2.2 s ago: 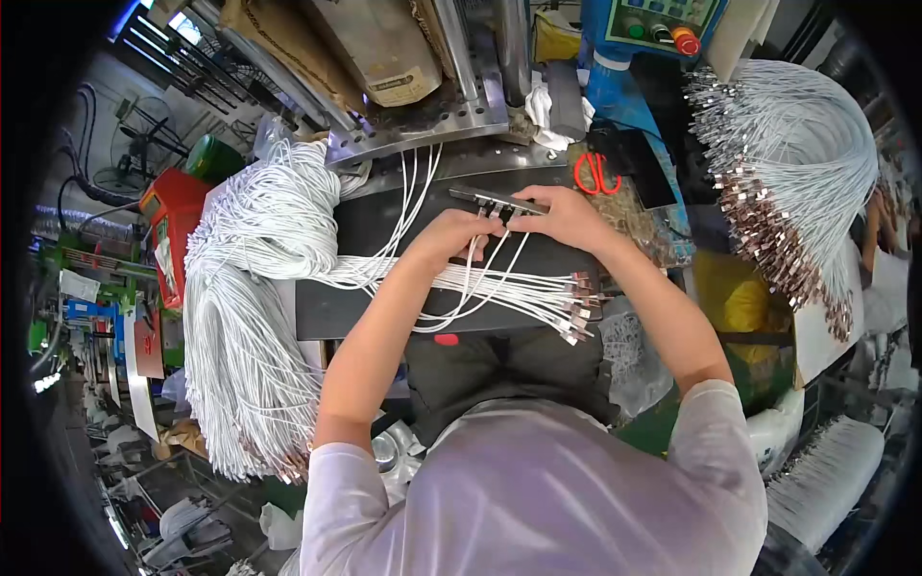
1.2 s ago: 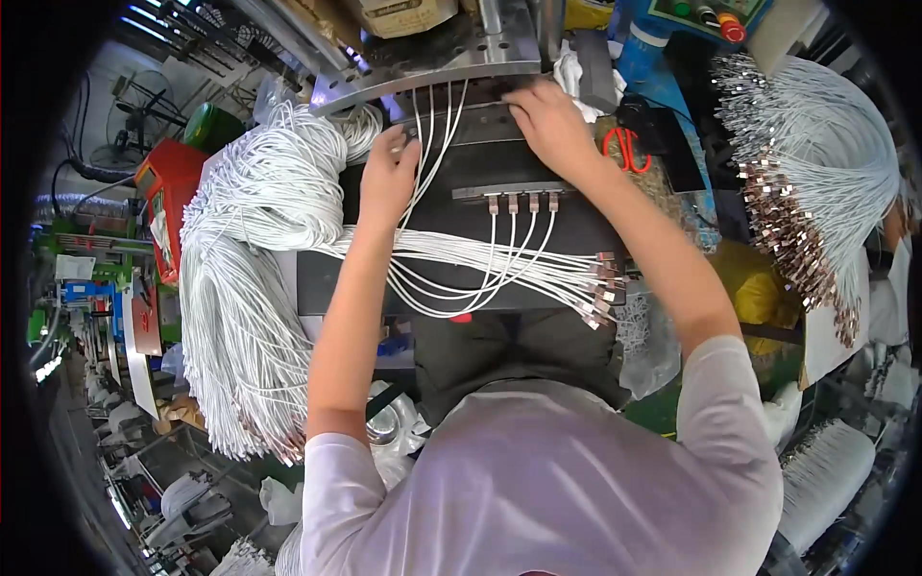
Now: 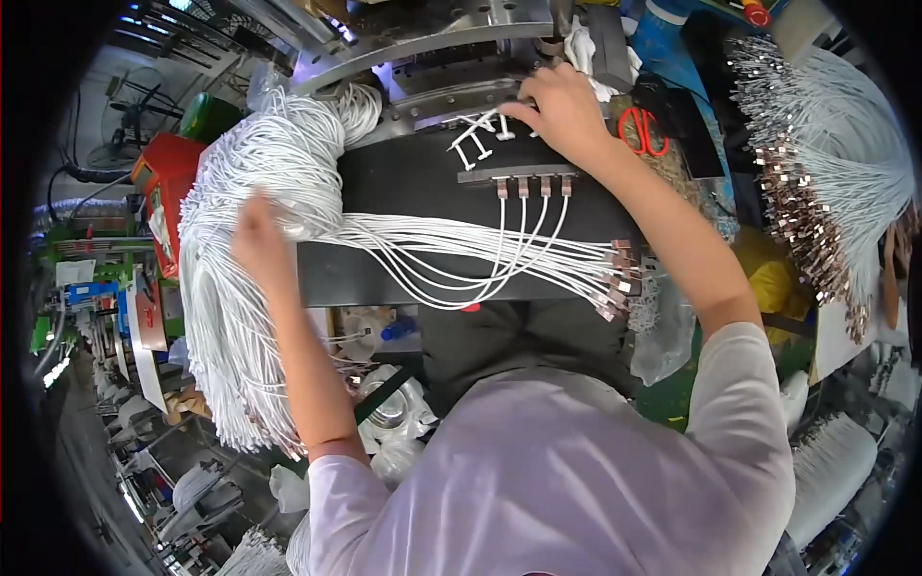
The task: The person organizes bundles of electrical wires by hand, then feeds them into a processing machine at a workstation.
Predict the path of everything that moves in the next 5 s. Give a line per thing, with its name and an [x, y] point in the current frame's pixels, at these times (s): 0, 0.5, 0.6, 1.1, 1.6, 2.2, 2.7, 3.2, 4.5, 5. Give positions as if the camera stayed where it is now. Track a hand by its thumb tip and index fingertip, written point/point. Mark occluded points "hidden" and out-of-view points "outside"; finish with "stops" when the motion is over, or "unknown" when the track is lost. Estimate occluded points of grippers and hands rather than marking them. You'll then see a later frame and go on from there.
metal connector jig bar: [519, 173] [487, 143] [457, 102] hidden hidden hidden hidden hidden hidden hidden
metal connector jig bar: [470, 115] [526, 123] stops
bunch of four white cables: [526, 238] [499, 199] [472, 175] [445, 154] [454, 131] [457, 124] [441, 139] stops
white plastic molding runner: [483, 132] [507, 146] stops
left hand: [260, 189]/[274, 212] [526, 242]/[519, 230] [509, 217]/[493, 220] [473, 79]/[458, 88] [432, 80]/[419, 52] [432, 85]/[426, 64] [446, 232]/[457, 238] [381, 309]/[393, 305] [323, 574]/[330, 554] unknown
right hand: [514, 106]/[521, 85] [551, 142]/[549, 130] [522, 99]/[524, 85] [484, 3]/outside [444, 84]/[450, 44] [467, 66]/[475, 50] [669, 145]/[656, 128] [592, 309]/[588, 296] [728, 509]/[753, 474] outside

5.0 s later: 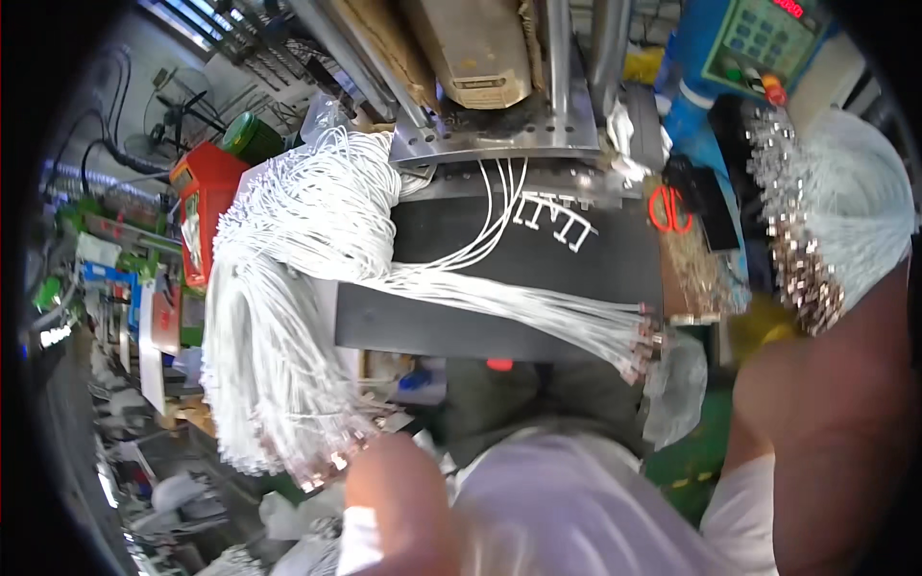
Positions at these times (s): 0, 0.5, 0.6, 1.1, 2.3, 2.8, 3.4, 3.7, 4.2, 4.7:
white plastic molding runner: [555, 217] [555, 217] [555, 217] [555, 217] [555, 217] [555, 217] [555, 217] [555, 217] [555, 217] [717, 375]
loose bundle of white USB cables: [555, 312] [555, 312] [555, 312] [555, 312] [555, 312] [555, 312] [555, 312] [555, 312] [556, 311] [546, 289]

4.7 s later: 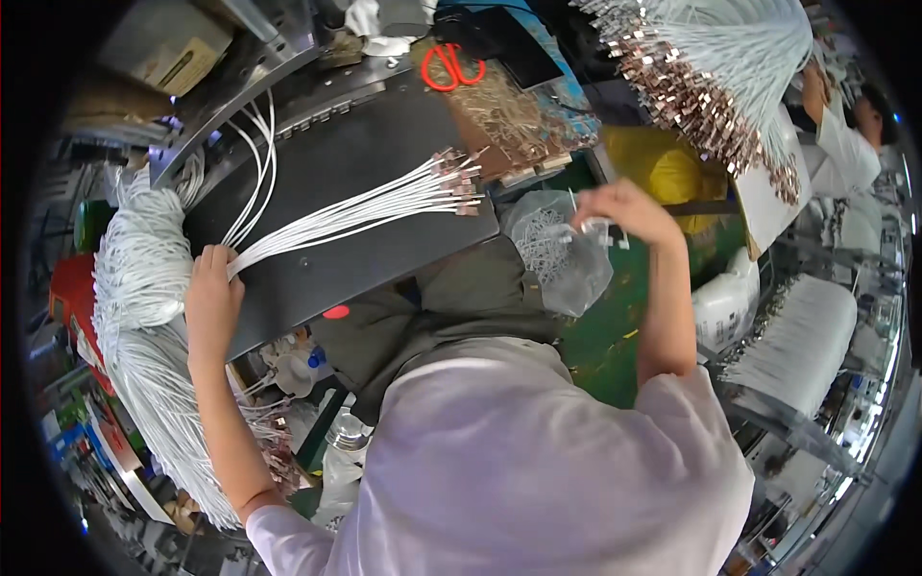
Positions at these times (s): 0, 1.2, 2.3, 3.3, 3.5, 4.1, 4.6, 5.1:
metal connector jig bar: [331, 111] [331, 111] [331, 111] [324, 135] [337, 122] [341, 117] [337, 128] [332, 130]
bunch of four white cables: hidden [293, 192] [351, 217] [324, 208] [328, 215] [325, 210] [337, 222] [341, 218]
loose bundle of white USB cables: [360, 212] [337, 217] [375, 231] stops
left hand: [233, 277]/[235, 252] [246, 234]/[251, 238] [349, 237]/[370, 246] [320, 150]/[339, 151] [335, 158]/[351, 164] [326, 154]/[340, 166] [352, 177]/[348, 199] [352, 148]/[365, 162]
right hand: [576, 207]/[575, 224] [324, 186]/[303, 159] [355, 157]/[337, 137] [361, 137]/[344, 112] [357, 119]/[349, 120] [359, 125]/[355, 116] [367, 135]/[362, 122] [362, 141]/[358, 125]

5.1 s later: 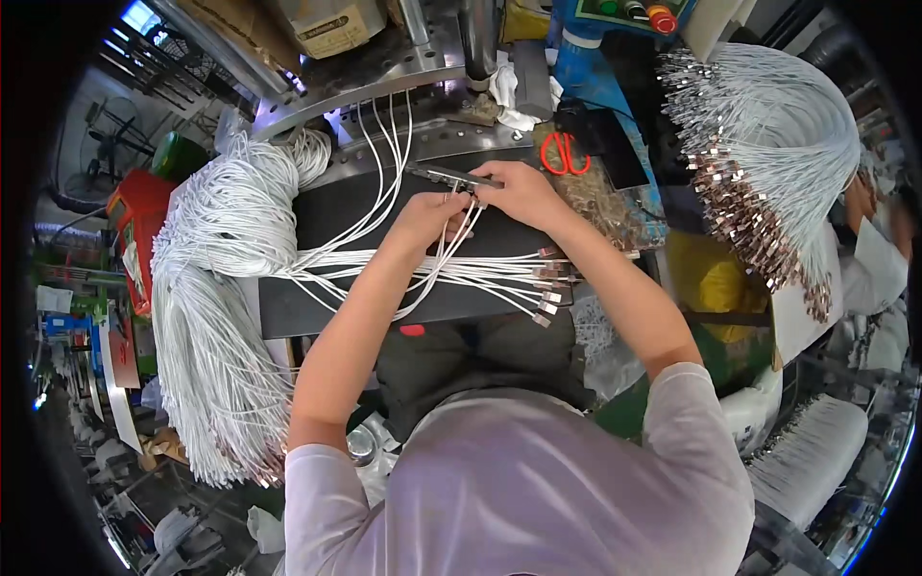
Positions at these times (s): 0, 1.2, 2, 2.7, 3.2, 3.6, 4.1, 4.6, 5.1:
metal connector jig bar: [455, 176] [454, 178] [459, 180] [458, 176] [455, 187] [453, 192] [453, 191] [452, 192] [472, 201]
bunch of four white cables: [441, 252] [441, 253] [442, 259] [437, 254] [437, 262] [444, 259] [446, 238] [446, 236] [457, 270]
left hand: [468, 197]/[474, 212] [462, 203]/[467, 214] [455, 213]/[455, 225] [438, 228]/[435, 238] [423, 217]/[432, 227] [458, 225]/[445, 226] [476, 237]/[463, 239] [475, 225]/[460, 227] [411, 127]/[398, 134]
right hand: [477, 193]/[474, 177] [476, 198]/[473, 185] [476, 211]/[479, 185] [473, 204]/[481, 182] [471, 215]/[475, 193] [470, 189]/[478, 191] [472, 177]/[480, 192] [474, 177]/[484, 179] [417, 64]/[417, 58]

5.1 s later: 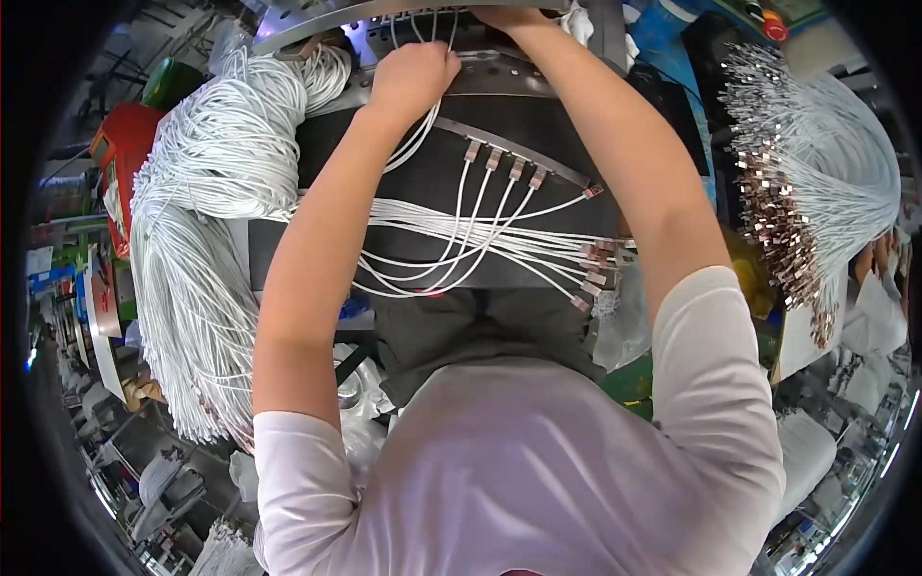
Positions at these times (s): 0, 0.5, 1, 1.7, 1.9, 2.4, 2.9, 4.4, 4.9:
bunch of four white cables: [426, 101] [147, 86] hidden hidden hidden hidden hidden hidden hidden
bunch of four white cables: [483, 223] [483, 223] [490, 190] [433, 42] [428, 104] [430, 96] [433, 93] [420, 102] [420, 102]
left hand: [452, 55]/[433, 61] [186, 88]/[185, 86] [490, 238]/[496, 218] [469, 67]/[447, 76] [445, 51]/[434, 53] [422, 41]/[419, 8] [411, 49]/[404, 47] [331, 290]/[343, 288] [332, 292]/[343, 289]
right hand: outside [457, 12]/[468, 13] [561, 174]/[552, 143] outside outside [427, 45]/[437, 10] [446, 39]/[455, 17] [559, 297]/[556, 284] [555, 304]/[557, 276]

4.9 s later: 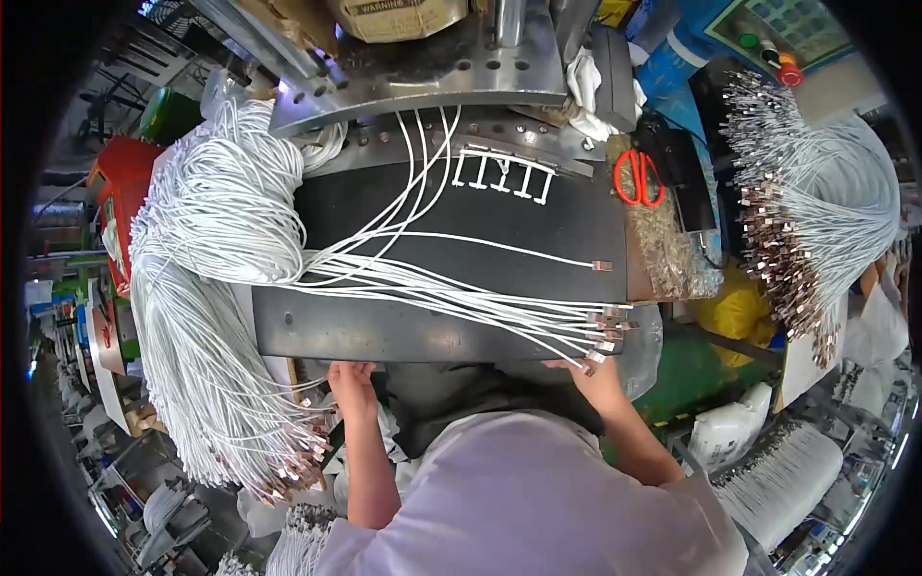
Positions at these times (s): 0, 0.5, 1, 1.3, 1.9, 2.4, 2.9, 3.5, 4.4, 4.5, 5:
metal connector jig bar: [533, 153] [533, 153] [533, 153] [533, 153] [533, 153] [533, 153] [533, 153] [486, 146] [496, 159] [494, 170] [506, 185]
bunch of four white cables: hidden hidden hidden hidden [514, 258] [473, 203] [490, 332] [468, 233] [471, 255] [475, 256] [482, 262]
white plastic molding runner: [503, 171] [503, 171] [648, 319] hidden hidden hidden hidden hidden hidden hidden hidden
loose bundle of white USB cables: [504, 311] [504, 311] [506, 292] [484, 282] [519, 305] stops
left hand: [339, 348]/[350, 345] [448, 390]/[447, 372] [428, 296]/[436, 224] [352, 278]/[351, 250] [500, 258]/[489, 248] [406, 215]/[399, 225] [526, 314]/[526, 335] [482, 184]/[492, 180] [505, 205]/[508, 216] [507, 207]/[510, 219] [499, 214]/[500, 226]
right hand: [562, 358]/[563, 331] [525, 407]/[504, 389] [671, 300]/[649, 311] [615, 350]/[619, 350] [539, 278]/[548, 233] [540, 223]/[533, 198] [537, 270]/[525, 244] [540, 185]/[534, 147] [528, 189]/[517, 170] [524, 194]/[513, 174] [522, 219]/[519, 195]

